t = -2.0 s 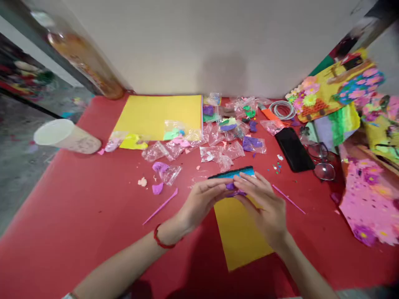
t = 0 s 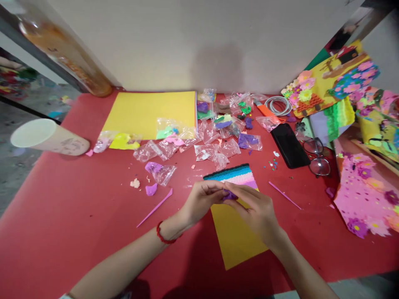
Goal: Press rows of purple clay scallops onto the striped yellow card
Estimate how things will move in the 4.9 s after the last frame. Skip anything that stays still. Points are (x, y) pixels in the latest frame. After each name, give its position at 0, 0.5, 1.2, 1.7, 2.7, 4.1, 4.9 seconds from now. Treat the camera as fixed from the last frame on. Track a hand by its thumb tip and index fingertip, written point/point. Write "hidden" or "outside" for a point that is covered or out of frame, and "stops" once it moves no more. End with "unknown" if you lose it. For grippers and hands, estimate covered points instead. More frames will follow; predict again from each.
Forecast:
purple clay lump: (230, 195) (229, 188) (223, 169) (230, 162) (252, 125) (257, 124) (242, 166)
small plastic bag of dark purple clay: (250, 142) (250, 142) (250, 142) (250, 142) (262, 141) (266, 143) (252, 148)
left hand: (232, 190)/(232, 192) (234, 182)/(234, 186) (226, 170)/(234, 162) (234, 160)/(242, 154) (264, 149)/(255, 135) (271, 149)/(266, 130) (240, 168)/(244, 142)
right hand: (229, 198)/(224, 183) (236, 197)/(226, 171) (249, 150)/(248, 151) (267, 145)/(265, 143) (263, 143)/(265, 137) (268, 140)/(270, 138) (242, 169)/(234, 161)

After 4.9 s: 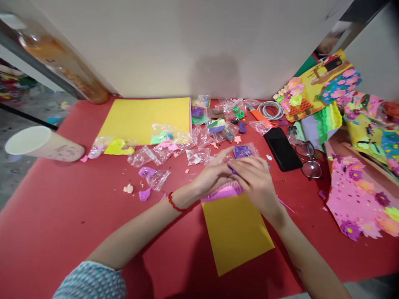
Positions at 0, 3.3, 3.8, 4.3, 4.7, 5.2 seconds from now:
purple clay lump: (233, 169) hidden hidden hidden (256, 266) (208, 228)
right hand: (232, 173)/(224, 165) (202, 230)/(192, 182) (203, 244)/(194, 193) unknown

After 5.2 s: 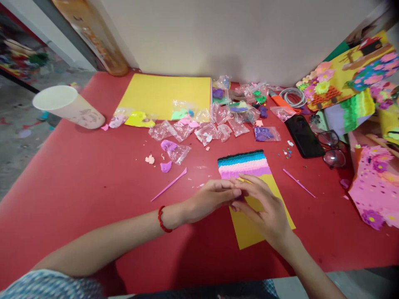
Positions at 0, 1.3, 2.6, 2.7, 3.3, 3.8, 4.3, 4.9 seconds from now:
purple clay lump: (239, 196) (225, 195) hidden hidden (211, 184) (210, 190) (210, 197) hidden
left hand: (244, 192)/(246, 197) (232, 200)/(233, 196) (231, 212)/(233, 191) (230, 209)/(231, 194) (229, 184)/(227, 190) (225, 184)/(221, 191) (219, 194)/(223, 192) (229, 207)/(228, 196)
right hand: (237, 199)/(233, 183) (250, 185)/(250, 183) (236, 177)/(231, 177) (236, 177)/(232, 177) (228, 186)/(226, 186) (239, 187)/(233, 184) (242, 181)/(234, 179) (234, 178)/(230, 179)

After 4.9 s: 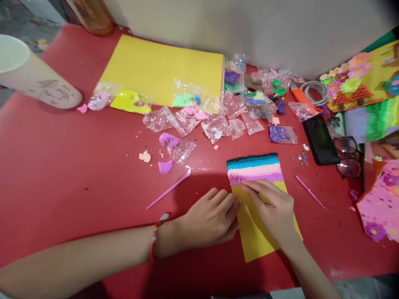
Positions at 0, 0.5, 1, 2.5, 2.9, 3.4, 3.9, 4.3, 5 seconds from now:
purple clay lump: hidden hidden hidden hidden hidden (236, 209) (229, 206) (238, 206) (224, 204)
left hand: (238, 219)/(236, 205) (238, 220)/(237, 205) (238, 220)/(235, 207) (237, 219)/(233, 210) (234, 214)/(247, 202) (239, 210)/(250, 186) (239, 207)/(243, 194) (236, 203)/(242, 188) (230, 209)/(241, 201)
right hand: (248, 187)/(244, 189) (244, 184)/(240, 184) (245, 182)/(237, 180) (250, 195)/(237, 186) (264, 205)/(255, 199) (243, 208)/(237, 207) (268, 192)/(261, 190) (246, 205)/(243, 206) (266, 193)/(262, 204)

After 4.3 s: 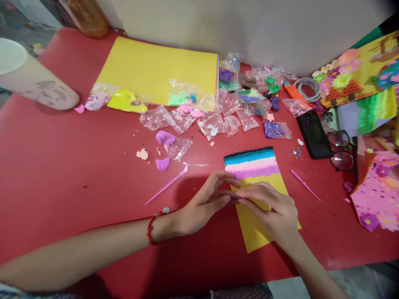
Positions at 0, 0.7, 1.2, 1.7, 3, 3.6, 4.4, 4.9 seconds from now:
purple clay lump: (234, 199) (221, 197) hidden hidden hidden hidden hidden (230, 201)
left hand: (232, 195)/(237, 181) (227, 201)/(237, 194) (234, 227)/(237, 201) (232, 226)/(233, 210) (232, 224)/(230, 212) (232, 223)/(231, 212) (231, 224)/(230, 212) (228, 207)/(245, 192)
right hand: (242, 198)/(239, 197) (261, 185)/(258, 195) (248, 181)/(244, 181) (246, 178)/(239, 179) (234, 177)/(229, 177) (245, 190)/(234, 185) (245, 192)/(231, 184) (250, 204)/(242, 201)

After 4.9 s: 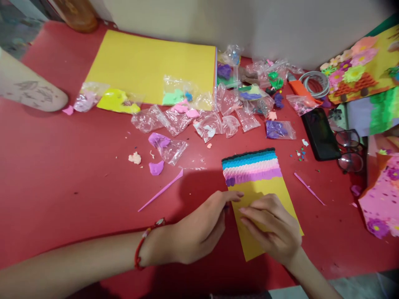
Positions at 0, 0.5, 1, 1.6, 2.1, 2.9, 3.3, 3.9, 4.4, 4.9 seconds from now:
purple clay lump: (226, 209) (231, 218) (235, 223) (225, 220) hidden hidden hidden hidden hidden hidden
left hand: (224, 217)/(243, 200) (230, 221)/(250, 203) (247, 220)/(240, 223) (230, 217)/(242, 235) (233, 215)/(244, 217) (232, 219)/(243, 199) stops
right hand: (248, 212)/(239, 211) (240, 216)/(236, 219) (248, 214)/(243, 218) (256, 191)/(250, 192) (248, 186)/(242, 185) (248, 180)/(241, 179) (243, 178)/(239, 177) (242, 176)/(237, 176) (247, 181)/(239, 172) (253, 190)/(239, 176)

